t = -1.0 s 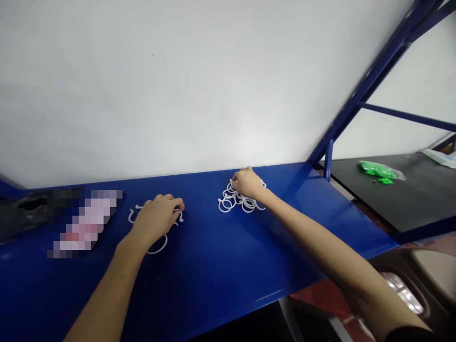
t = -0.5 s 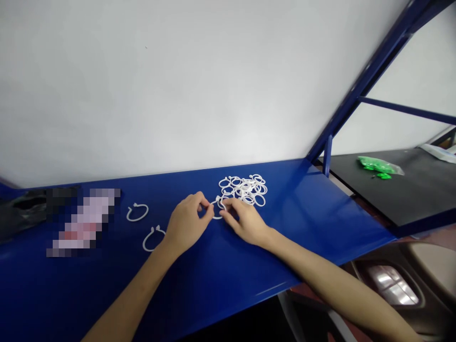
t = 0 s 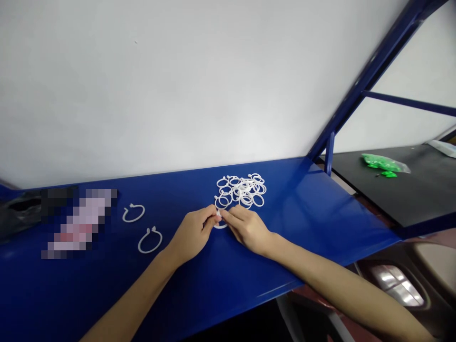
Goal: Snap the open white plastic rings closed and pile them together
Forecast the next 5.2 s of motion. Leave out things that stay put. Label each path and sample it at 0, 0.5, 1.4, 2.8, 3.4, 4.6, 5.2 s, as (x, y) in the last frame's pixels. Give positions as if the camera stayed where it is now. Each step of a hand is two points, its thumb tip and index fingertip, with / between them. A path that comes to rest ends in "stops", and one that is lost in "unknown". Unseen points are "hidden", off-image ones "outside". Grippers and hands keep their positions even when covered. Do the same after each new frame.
white plastic snap ring: (133, 214) (133, 214) (216, 204) (229, 207) (234, 207) hidden hidden
white plastic snap ring: (150, 241) (150, 241) (150, 241) (150, 241) (150, 239) (216, 214) (230, 211)
left hand: (218, 214)/(212, 227) (215, 210)/(211, 216) (213, 211)/(210, 201) (208, 209)/(212, 208) (151, 228)/(160, 205) (211, 209)/(215, 217) (202, 204)/(200, 197)
right hand: (226, 221)/(216, 216) (227, 207)/(220, 205) (220, 209)/(219, 202) (230, 201)/(226, 204) (234, 197)/(230, 195) (222, 214)/(217, 216) (251, 179)/(247, 176)

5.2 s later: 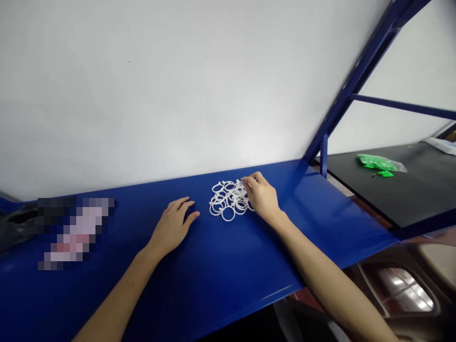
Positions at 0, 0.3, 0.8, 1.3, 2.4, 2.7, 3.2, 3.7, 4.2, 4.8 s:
left hand: (197, 211)/(196, 203) (195, 210)/(192, 201) (193, 209)/(192, 201) (193, 209)/(192, 202) (189, 215)/(191, 208) (187, 215)/(191, 208) (187, 215)/(188, 205) (214, 219)/(212, 208) (222, 222)/(221, 220) (219, 220)/(217, 204)
right hand: (244, 184)/(241, 181) (249, 177)/(247, 177) (240, 176)/(236, 180) (229, 191)/(232, 178) (264, 192)/(264, 187) (265, 192)/(266, 185) (266, 192)/(266, 186) (266, 184)/(266, 183) (242, 196)/(241, 193) (231, 214)/(230, 207)

